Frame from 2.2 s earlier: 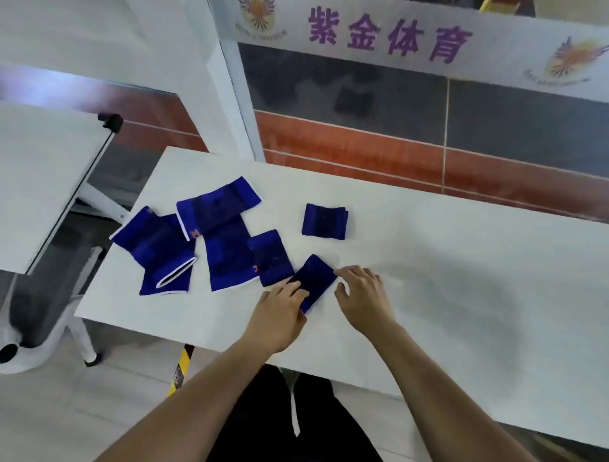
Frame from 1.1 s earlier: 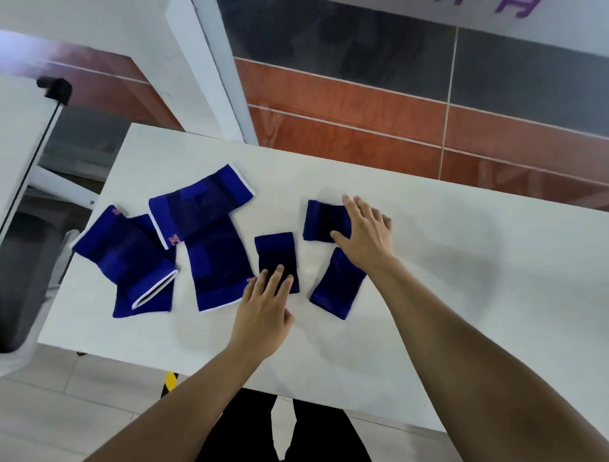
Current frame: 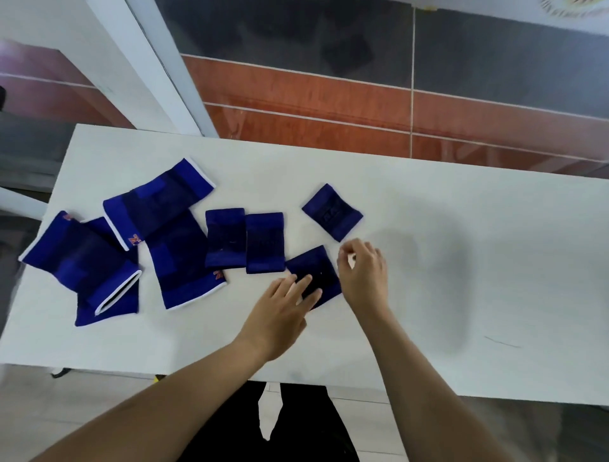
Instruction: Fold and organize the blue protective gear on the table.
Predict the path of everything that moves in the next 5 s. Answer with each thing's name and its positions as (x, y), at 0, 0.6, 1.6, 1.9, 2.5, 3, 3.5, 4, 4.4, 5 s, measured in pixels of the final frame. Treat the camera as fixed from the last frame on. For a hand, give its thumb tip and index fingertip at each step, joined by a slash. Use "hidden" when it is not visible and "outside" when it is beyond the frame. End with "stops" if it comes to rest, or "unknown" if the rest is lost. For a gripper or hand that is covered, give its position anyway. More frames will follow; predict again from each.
small blue wristband: (332, 211) (375, 247) (371, 236) (343, 250) (342, 250) (345, 252) (346, 253) (345, 248) (346, 246) (359, 223)
small blue wristband: (314, 274) (331, 256) (338, 253) (336, 255) (342, 253) (344, 254) (345, 255) (345, 249) (345, 248) (359, 225)
left hand: (297, 317)/(311, 289) (321, 293)/(327, 266) (318, 296)/(327, 260) (312, 290)/(322, 255) (313, 281)/(325, 270) (331, 279)/(330, 263) (324, 279)/(330, 263) (330, 264)/(331, 253) (338, 237)/(330, 226) (345, 220)/(345, 210)
right hand: (343, 253)/(341, 251) (377, 264)/(390, 249) (385, 243)/(389, 245) (356, 254)/(361, 256) (357, 258)/(362, 252) (364, 265)/(365, 270) (372, 269)/(369, 261) (360, 265)/(359, 255) (361, 250)/(368, 238) (371, 255)/(364, 230)

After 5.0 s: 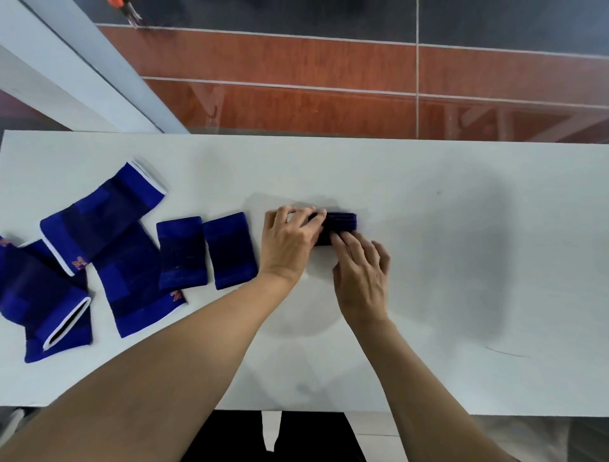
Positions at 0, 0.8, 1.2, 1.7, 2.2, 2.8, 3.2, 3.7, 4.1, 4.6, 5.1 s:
small blue wristband: (230, 250) (230, 249) (259, 244) (289, 239) (294, 238) (294, 238) (294, 238) (294, 238) (294, 238) (296, 240) (289, 248)
small blue wristband: (182, 252) (182, 252) (182, 252) (228, 258) (240, 278) (242, 277) (256, 268) (291, 247) (293, 242) (295, 242) (287, 250)
small blue wristband: (333, 227) (341, 207) stops
small blue wristband: (333, 229) (341, 209) stops
left hand: (316, 224)/(316, 211) (229, 296)/(230, 272) (228, 304)/(229, 269) (234, 319)/(242, 282) (220, 292)/(229, 264) (212, 287)/(206, 273) (228, 260)/(225, 256) (264, 230)/(261, 225) (269, 228)/(267, 213) (268, 220)/(264, 218) (274, 292)/(277, 263)
right hand: (349, 263)/(339, 234) (341, 252)/(340, 221) (285, 296)/(268, 268) (292, 289)/(287, 270) (280, 296)/(270, 271) (255, 304)/(271, 306) (266, 292)/(270, 283) (313, 264)/(315, 263) (319, 257)/(321, 256) (317, 252)/(327, 245) (303, 260)/(315, 260)

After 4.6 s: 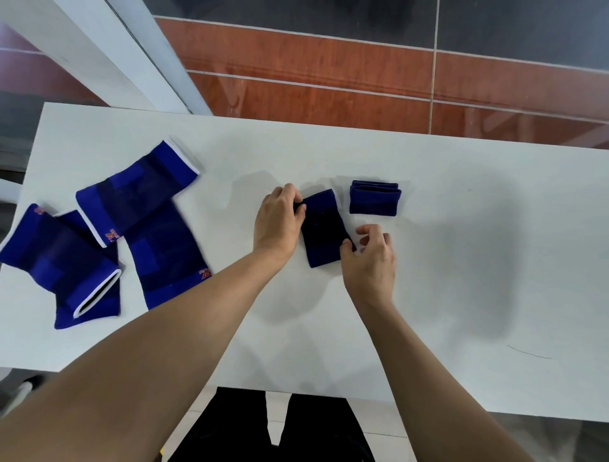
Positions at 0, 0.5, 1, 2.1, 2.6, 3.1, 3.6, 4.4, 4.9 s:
small blue wristband: (324, 228) (318, 234) (314, 241) (313, 230) (315, 221) (319, 192) stops
small blue wristband: (324, 229) (318, 236) (313, 242) (313, 228) (314, 218) (319, 190) stops
blue support sleeve with white trim: (136, 191) (136, 191) (136, 191) (136, 191) (136, 191) (136, 191) (136, 191) (187, 209) (179, 247)
blue support sleeve with white trim: (165, 253) (165, 253) (165, 253) (165, 253) (165, 253) (165, 253) (171, 254) (220, 280) (251, 254)
left hand: (301, 205)/(297, 203) (302, 276)/(308, 248) (296, 269)/(296, 257) (289, 229)/(296, 214) (288, 223)/(298, 200) (284, 209)/(291, 177) (187, 317)/(182, 285) (160, 268)/(166, 236) (181, 312)/(181, 274)
right hand: (348, 239)/(357, 233) (335, 246)/(346, 247) (338, 268)/(336, 247) (330, 225)/(336, 240) (333, 250)/(324, 222) (329, 232)/(329, 196) (276, 271)/(264, 242) (242, 336)/(245, 299) (254, 317)/(273, 283)

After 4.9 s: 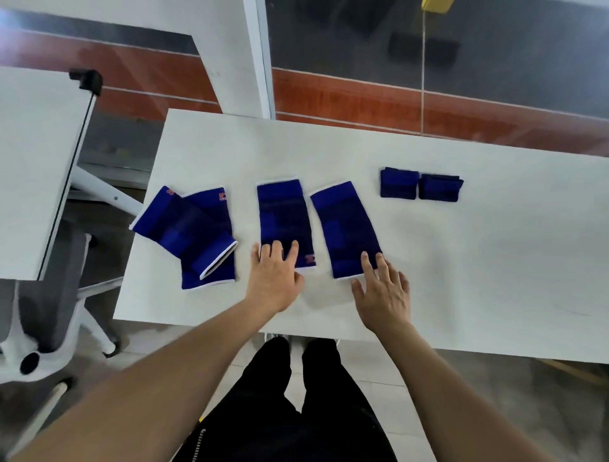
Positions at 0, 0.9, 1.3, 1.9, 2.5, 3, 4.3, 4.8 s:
blue support sleeve with white trim: (285, 223) (308, 252) (349, 217) (354, 216) (350, 224) (340, 243) (338, 229) (340, 200)
blue support sleeve with white trim: (346, 229) (351, 215) (351, 215) (351, 215) (349, 229) (339, 247) (339, 233) (341, 202)
left hand: (297, 271)/(292, 242) (273, 229)/(275, 220) (316, 182)/(316, 177) (325, 179)/(322, 176) (317, 275)/(328, 245) (325, 281)/(325, 268) (320, 248)/(323, 228) (312, 220)/(325, 193)
right hand: (356, 275)/(368, 250) (345, 275)/(350, 278) (384, 241)/(386, 241) (389, 240)/(393, 241) (376, 252)/(378, 249) (365, 278)/(360, 265) (349, 244)/(346, 235) (353, 221)/(346, 201)

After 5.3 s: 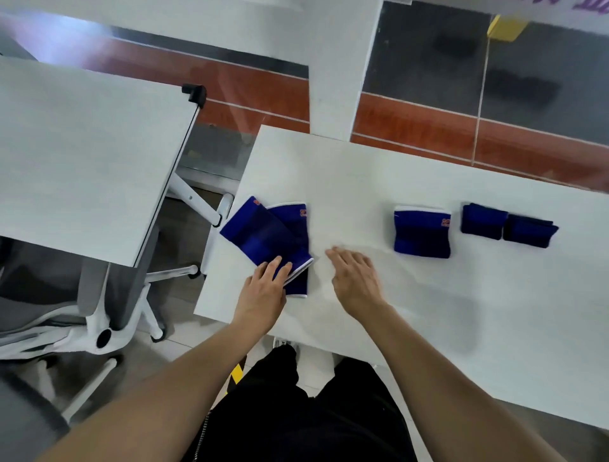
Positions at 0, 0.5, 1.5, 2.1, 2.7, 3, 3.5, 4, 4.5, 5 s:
blue support sleeve with white trim: (265, 239) (258, 238) (252, 239) (250, 238) (276, 257) (283, 278) (283, 279) (365, 254) (364, 251) (358, 249)
blue support sleeve with white trim: (290, 243) (290, 243) (348, 278) (360, 251) (362, 253) (362, 253) (362, 253) (362, 253) (362, 253) (355, 252)
left hand: (279, 291)/(286, 264) (255, 295)/(259, 279) (303, 324)/(316, 299) (274, 290)/(276, 263) (257, 282)/(262, 284) (243, 280)/(246, 281) (243, 257)/(245, 248) (333, 209)/(335, 210) (327, 209)/(329, 209) (337, 257)/(330, 244)
right hand: (342, 275)/(330, 249) (313, 266)/(296, 240) (356, 310)/(356, 302) (349, 297)/(353, 274) (301, 280)/(297, 255) (274, 297)/(281, 293) (326, 278)/(327, 278) (399, 277)/(399, 278) (391, 275)/(399, 281) (383, 271)/(390, 277)

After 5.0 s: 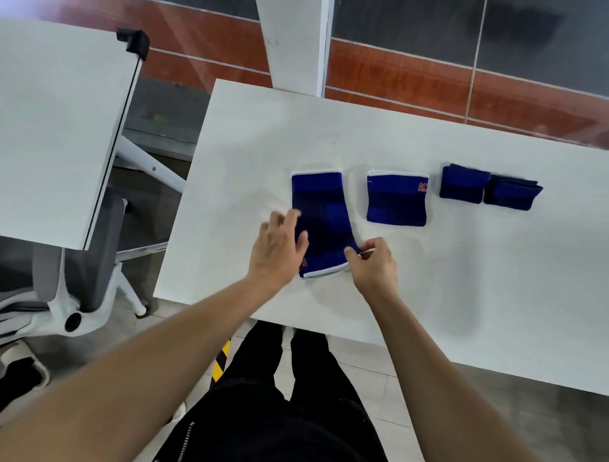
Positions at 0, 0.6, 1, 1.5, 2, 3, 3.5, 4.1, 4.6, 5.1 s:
blue support sleeve with white trim: (324, 222) (316, 229) (310, 240) (304, 237) (300, 233) (297, 227) (346, 238) (422, 244) (419, 210) (409, 195)
blue support sleeve with white trim: (324, 225) (317, 231) (312, 240) (305, 244) (302, 237) (303, 227) (344, 236) (407, 243) (406, 215) (399, 202)
left hand: (302, 232)/(295, 217) (275, 261)/(288, 240) (278, 272)/(292, 255) (283, 251)/(284, 245) (282, 229)/(273, 240) (306, 227)/(300, 221) (316, 225)/(339, 219) (405, 209)/(408, 203) (396, 171)/(389, 183) (391, 168)/(388, 159)
right hand: (353, 245)/(361, 251) (345, 256)/(347, 248) (355, 273)/(352, 258) (328, 257)/(330, 258) (326, 237)/(326, 251) (292, 240)/(300, 239) (390, 237)/(385, 223) (442, 237)/(447, 207) (438, 191)/(439, 185) (425, 176)/(428, 171)

